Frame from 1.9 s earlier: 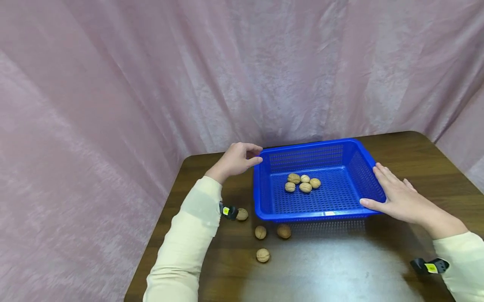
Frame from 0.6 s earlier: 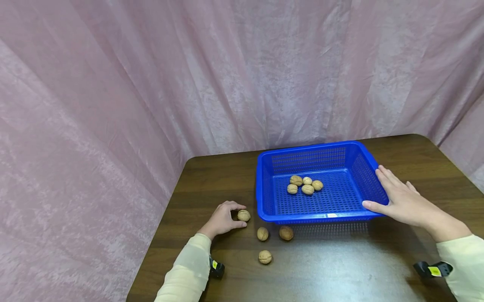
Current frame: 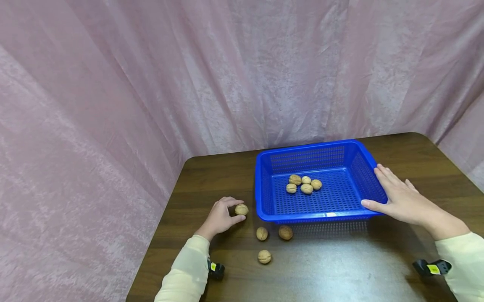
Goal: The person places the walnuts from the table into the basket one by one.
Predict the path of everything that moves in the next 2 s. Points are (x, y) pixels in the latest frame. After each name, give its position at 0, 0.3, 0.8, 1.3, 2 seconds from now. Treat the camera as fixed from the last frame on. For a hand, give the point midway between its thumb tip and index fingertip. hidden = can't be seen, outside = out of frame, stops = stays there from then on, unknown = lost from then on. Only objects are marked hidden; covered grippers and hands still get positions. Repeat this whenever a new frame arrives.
tan walnut: (241, 210) (243, 197) (266, 181) (290, 166) (306, 168)
left hand: (243, 209) (245, 198) (267, 181) (290, 167) (305, 169)

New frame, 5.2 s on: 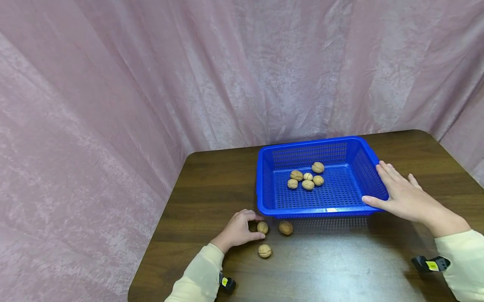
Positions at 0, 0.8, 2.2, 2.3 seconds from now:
tan walnut: (262, 227) (246, 215) (287, 147) (290, 146)
left hand: (262, 228) (247, 215) (286, 147) (290, 146)

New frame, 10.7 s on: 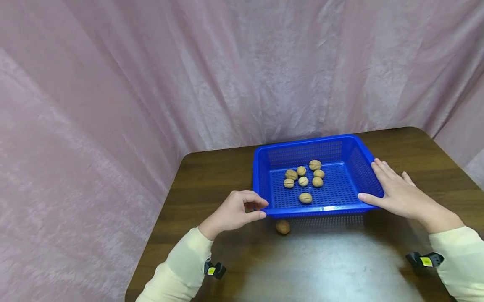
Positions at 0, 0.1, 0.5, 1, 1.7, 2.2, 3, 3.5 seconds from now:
darker brown walnut: (282, 226) (282, 226) (282, 226) (282, 226) (285, 234) (285, 230) (297, 150) (303, 156)
left hand: (265, 211) (262, 217) (267, 232) (278, 227) (287, 235) (286, 231) (297, 152) (303, 157)

